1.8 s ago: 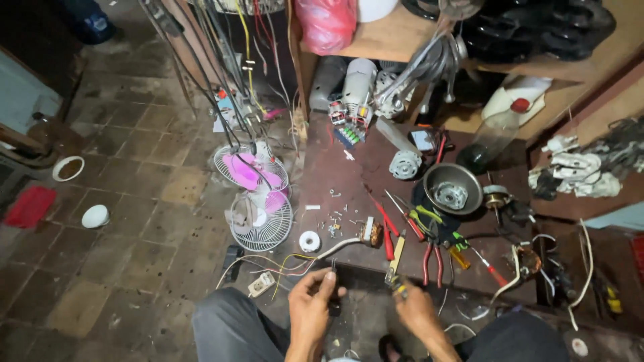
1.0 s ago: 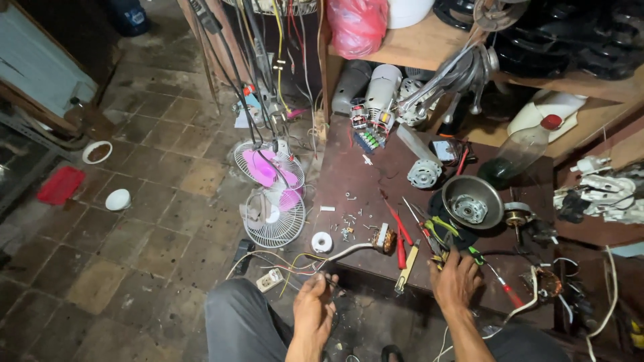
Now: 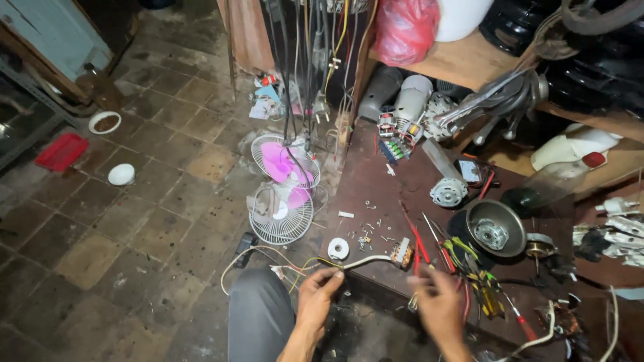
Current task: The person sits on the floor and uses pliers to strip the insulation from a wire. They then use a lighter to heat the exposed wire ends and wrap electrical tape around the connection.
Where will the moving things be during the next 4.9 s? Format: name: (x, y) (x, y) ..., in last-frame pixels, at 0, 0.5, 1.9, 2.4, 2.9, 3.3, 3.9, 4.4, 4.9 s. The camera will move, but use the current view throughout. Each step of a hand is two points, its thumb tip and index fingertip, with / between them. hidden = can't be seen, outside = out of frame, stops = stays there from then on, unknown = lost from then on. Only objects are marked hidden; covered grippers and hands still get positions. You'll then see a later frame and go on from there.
motor stator with white-sleeved coloured wires: (364, 260) (358, 262) (349, 259) (348, 260) (348, 260) (346, 259) (350, 258) (357, 256) (361, 256)
small black capacitor: hidden (341, 279) (319, 270) hidden hidden hidden hidden hidden hidden
left hand: (342, 275)/(341, 270) (320, 271)/(323, 270) (324, 238)/(325, 236) (342, 248)/(343, 250) (336, 241)/(338, 242) (295, 225)/(344, 251) (349, 270)/(346, 260) (350, 263)/(354, 262) (350, 265)/(353, 265)
right hand: (412, 281)/(419, 268) (356, 283)/(361, 274) (349, 241)/(346, 238) (355, 253)/(353, 250) (358, 254)/(356, 248) (349, 262)/(345, 259) (355, 265)/(356, 269) (360, 266)/(358, 263) (357, 267)/(357, 269)

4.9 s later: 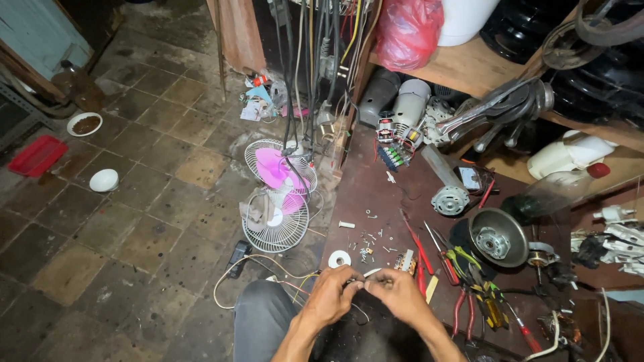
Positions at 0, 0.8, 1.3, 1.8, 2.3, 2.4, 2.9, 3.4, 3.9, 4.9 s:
right hand: (365, 284)/(364, 285) (375, 283)/(368, 281) (364, 287)/(361, 291) (365, 285)/(367, 290) (362, 291)/(368, 276) (362, 286)/(367, 283) (365, 291)/(368, 270) (367, 285)/(364, 281) (376, 284)/(372, 276) (374, 282)/(373, 273)

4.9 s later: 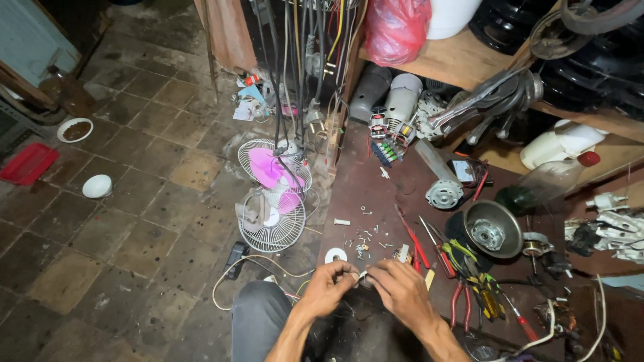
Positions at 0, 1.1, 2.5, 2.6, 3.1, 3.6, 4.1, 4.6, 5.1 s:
right hand: (370, 279)/(368, 270) (367, 281)/(367, 276) (369, 283)/(362, 275) (363, 282)/(366, 276) (376, 279)/(376, 264) (361, 283)/(363, 284) (366, 281)/(364, 275) (373, 277)/(372, 263) (358, 283)/(360, 280)

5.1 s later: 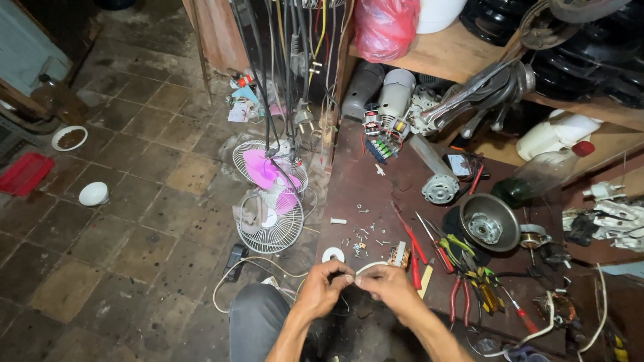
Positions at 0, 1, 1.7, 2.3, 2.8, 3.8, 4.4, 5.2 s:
motor stator with white-sleeved coloured wires: (366, 266) (362, 270) (362, 270) (366, 269) (380, 265) (372, 276) (365, 275) (356, 271)
small black capacitor: hidden hidden hidden hidden hidden hidden (320, 261) (299, 276)
left hand: (351, 277)/(354, 278) (352, 276)/(353, 275) (350, 276)/(353, 276) (352, 278)/(353, 278) (356, 278)/(359, 276) (372, 327)/(367, 274) (314, 254)/(320, 244) (290, 262)/(293, 259)
right hand: (356, 281)/(358, 278) (370, 275)/(368, 264) (362, 283)/(369, 266) (359, 284)/(362, 269) (363, 276)/(362, 279) (377, 256)/(384, 266) (397, 287)/(387, 299) (323, 296)/(312, 275)

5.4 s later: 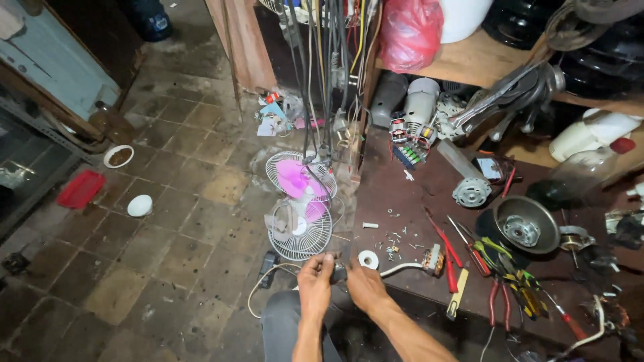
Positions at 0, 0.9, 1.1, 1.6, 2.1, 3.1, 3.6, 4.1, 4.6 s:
motor stator with white-sleeved coloured wires: (394, 268) (411, 285) (415, 283) (413, 285) (416, 281) (407, 298) (404, 300) (404, 299) (412, 285)
small black capacitor: (338, 273) (346, 266) (346, 266) (345, 266) (373, 281) hidden hidden hidden hidden
left hand: (331, 256)/(337, 255) (340, 255)/(345, 253) (343, 255)/(352, 256) (339, 250)/(344, 255) (372, 264)/(375, 257) (391, 282)/(394, 279) (391, 285)/(397, 290) (397, 289)/(399, 291) (403, 293)/(405, 293)
right hand: (349, 276)/(341, 264) (379, 330)/(378, 329) (377, 306)/(376, 299) (404, 310)/(403, 312) (391, 300)/(388, 294) (408, 284)/(408, 281) (410, 292)/(405, 286) (405, 295)/(407, 288) (409, 295)/(411, 299)

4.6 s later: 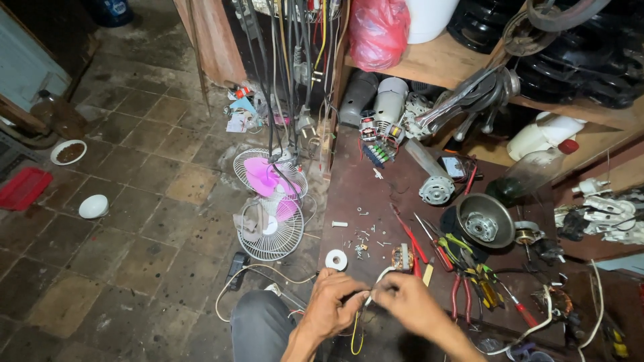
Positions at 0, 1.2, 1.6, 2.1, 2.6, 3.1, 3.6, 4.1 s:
motor stator with white-sleeved coloured wires: (376, 285) (370, 298) (370, 298) (370, 296) (377, 282) stops
right hand: (374, 294)/(376, 298) (371, 291)/(375, 290) (370, 293)/(374, 297) (369, 297)/(368, 279) (373, 290)/(376, 296) (374, 293)/(376, 292) (374, 302)/(377, 280) (376, 294)/(371, 295)

